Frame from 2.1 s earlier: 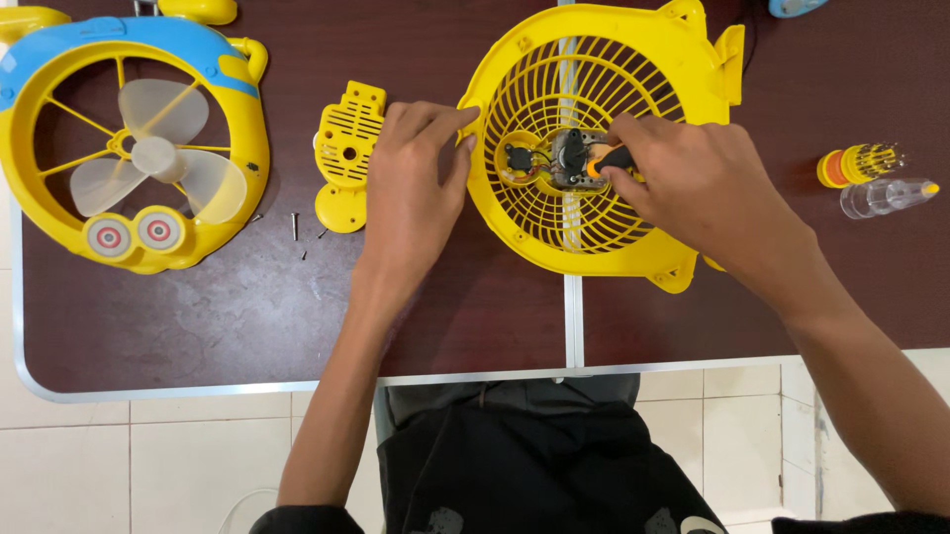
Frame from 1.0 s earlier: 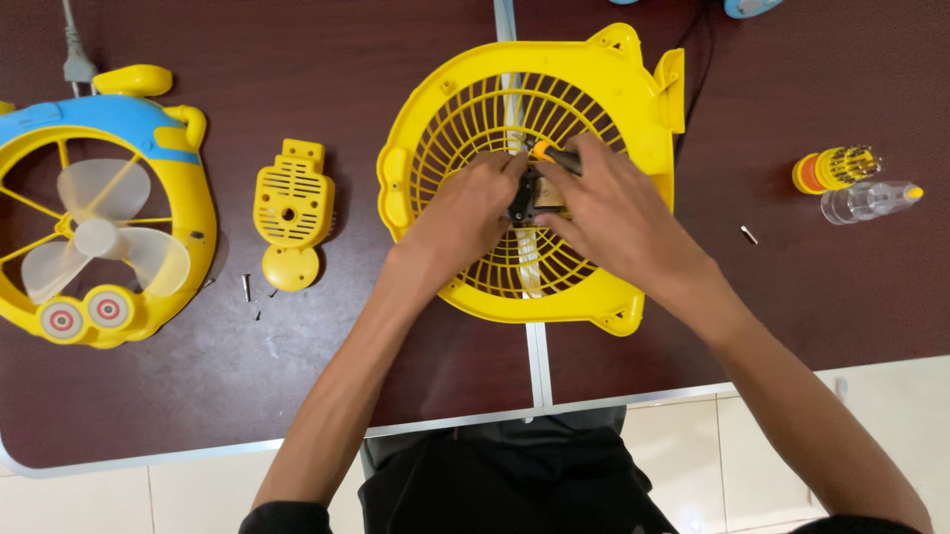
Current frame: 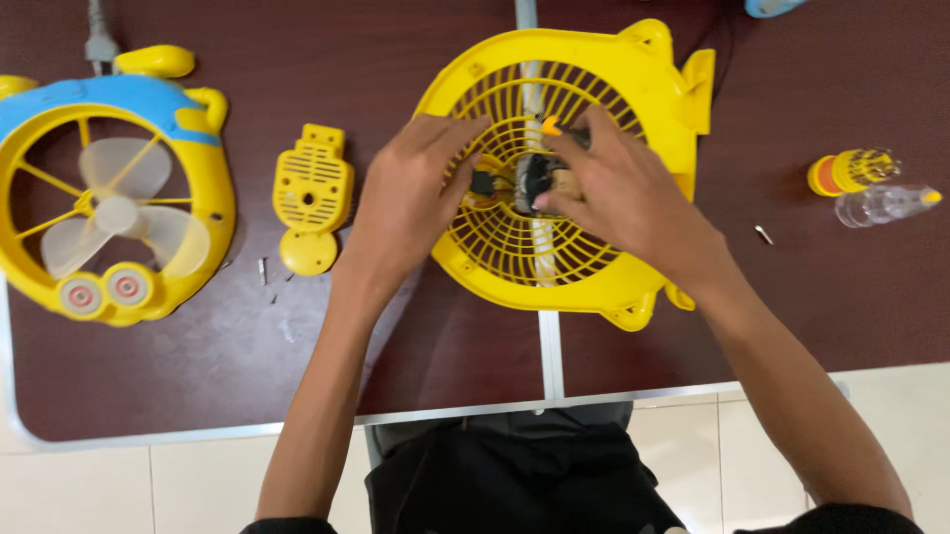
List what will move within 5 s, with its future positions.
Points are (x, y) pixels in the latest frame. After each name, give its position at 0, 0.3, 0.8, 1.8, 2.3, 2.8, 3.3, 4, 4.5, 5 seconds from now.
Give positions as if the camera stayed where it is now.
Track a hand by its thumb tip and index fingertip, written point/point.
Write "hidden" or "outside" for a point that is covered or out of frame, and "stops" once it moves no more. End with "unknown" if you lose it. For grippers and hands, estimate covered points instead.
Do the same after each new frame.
orange and black screwdriver: (567, 133) (466, 125) (320, 195) (616, 145) (619, 152) (599, 157) (581, 157) (560, 158) stops
small metal fan motor: (543, 184) (507, 185) (540, 194) stops
long silver screw: (263, 270) (263, 270) (268, 258) (531, 164) (542, 164) hidden hidden hidden hidden hidden
left hand: (474, 161)/(484, 120) (340, 185)/(337, 162) (279, 259)/(269, 248) (527, 165)/(534, 148) (533, 165)/(539, 152) (527, 168)/(537, 152) (515, 204)/(534, 154) (528, 230)/(536, 167) stops
right hand: (539, 206)/(547, 139) (445, 189)/(446, 141) (329, 244)/(304, 212) (607, 139)/(636, 132) (603, 150)/(626, 133) (576, 165)/(601, 141) (558, 172)/(578, 140) (561, 180)/(573, 135) (551, 178)/(569, 134) (544, 176)/(564, 124)

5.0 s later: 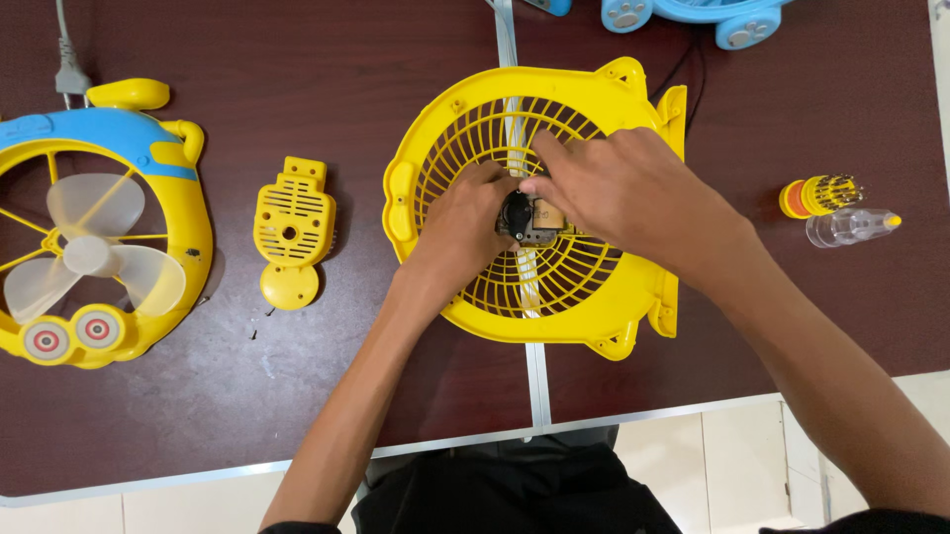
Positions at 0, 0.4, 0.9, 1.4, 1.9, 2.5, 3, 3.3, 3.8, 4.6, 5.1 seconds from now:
orange and black screwdriver: (540, 177) (546, 170) (544, 173) hidden hidden (584, 169) (544, 169) stops
left hand: (512, 251)/(519, 186) (516, 251)/(521, 185) (515, 251)/(523, 185) (514, 251)/(520, 185) (516, 249)/(520, 188) (523, 246)/(527, 183) (522, 246)/(518, 183) (518, 253)/(519, 180) (513, 245)/(508, 175) (528, 216)/(530, 206) (529, 217)/(531, 204)
right hand: (530, 197)/(548, 147) (541, 192)/(568, 154) (535, 196)/(555, 153) (540, 191)/(561, 154) (530, 192)/(574, 163) (578, 165)/(586, 154) (536, 214)/(527, 169) (533, 257)/(527, 175) stops

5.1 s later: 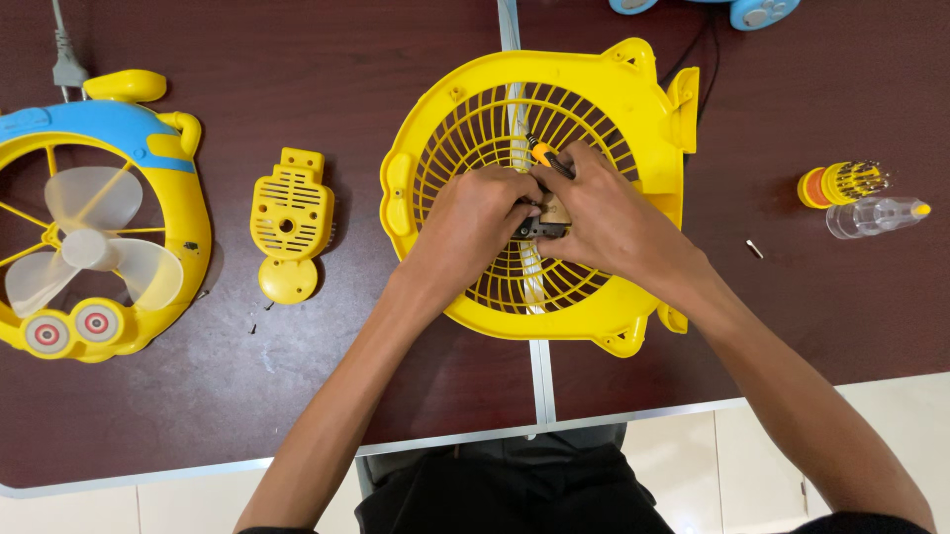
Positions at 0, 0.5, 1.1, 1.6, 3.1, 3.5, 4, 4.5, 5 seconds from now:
orange and black screwdriver: (552, 162) (558, 154) (563, 152) (563, 150) (564, 146) (565, 144) (563, 143) (557, 142) (550, 153)
small metal fan motor: (545, 215) (548, 210) (548, 202) (547, 199) (547, 195) (549, 194) (547, 194) (543, 203) (545, 203)
left hand: (531, 211)/(533, 197) (541, 198)/(541, 186) (557, 190)/(536, 174) (563, 194)/(504, 182) (557, 194)/(508, 166) (531, 164)/(512, 165) (520, 173)/(514, 170) stops
right hand: (540, 249)/(534, 170) (538, 249)/(543, 174) (543, 243)/(543, 163) (546, 241)/(550, 157) (543, 239)/(542, 160) (542, 237)/(546, 152) (543, 234)/(544, 151) (552, 216)/(545, 165) (555, 191)/(539, 163)

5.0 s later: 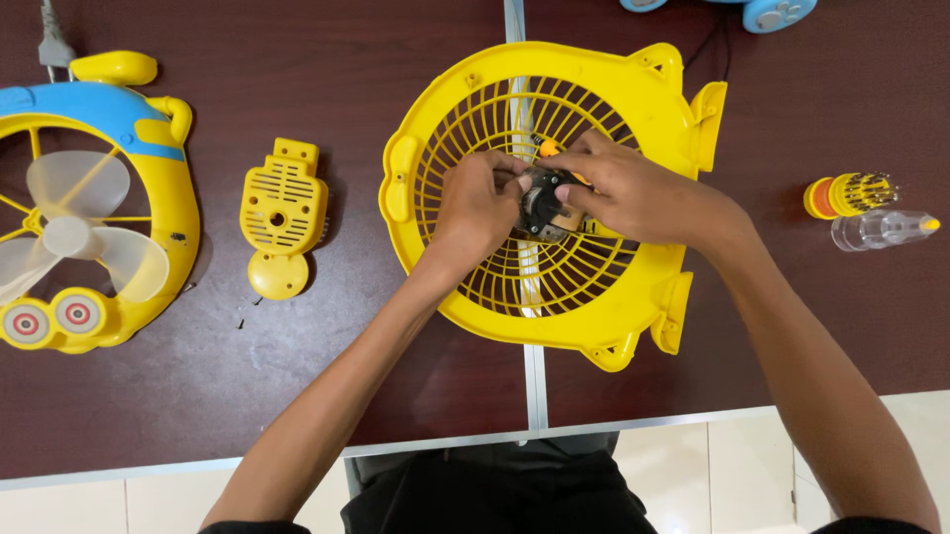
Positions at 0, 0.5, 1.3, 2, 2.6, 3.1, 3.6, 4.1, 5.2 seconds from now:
orange and black screwdriver: (558, 154) (568, 169) (574, 176) (591, 149) (589, 169) (582, 182) (590, 182) (584, 184) (576, 201)
small metal fan motor: (551, 205) (551, 208) (550, 212) (566, 191) (563, 207) (554, 221) (560, 218) (558, 224) (555, 239)
left hand: (523, 179)/(522, 172) (524, 180)/(527, 171) (525, 184)/(531, 171) (499, 188)/(520, 156) (514, 188)/(512, 188) (501, 206)/(509, 191) (515, 210)/(514, 197) (500, 189)/(508, 190) (502, 206)/(508, 197)
right hand: (563, 193)/(547, 164) (550, 189)/(542, 172) (554, 202)/(549, 178) (579, 182)/(565, 164) (578, 209)/(567, 184) (572, 225)/(563, 193) (578, 221)/(572, 188) (572, 234)/(570, 196) (564, 257)/(563, 216)

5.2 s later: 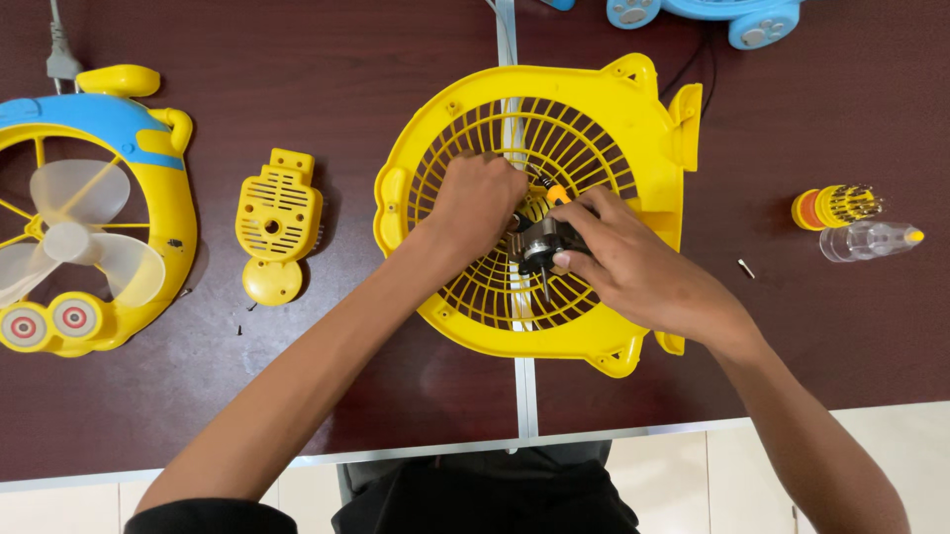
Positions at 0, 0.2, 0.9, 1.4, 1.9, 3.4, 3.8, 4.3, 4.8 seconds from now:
orange and black screwdriver: (566, 206) (568, 205) (573, 188) (575, 175) (574, 175) (591, 184) stops
small metal fan motor: (546, 243) (546, 242) (542, 224) (543, 211) (541, 213) (549, 223) stops
black plastic motor bracket: hidden hidden (522, 175) (532, 183) (534, 184) (543, 198) stops
left hand: (496, 213)/(502, 204) (498, 216)/(506, 207) (512, 185)/(525, 155) (515, 191)/(528, 172) (531, 191)/(541, 169) (538, 229)/(555, 184) (531, 206)/(552, 186) stops
right hand: (555, 260)/(554, 221) (557, 259)/(554, 217) (566, 239)/(560, 196) (565, 229)/(558, 191) (563, 233)/(559, 193) (572, 233)/(572, 198) stops

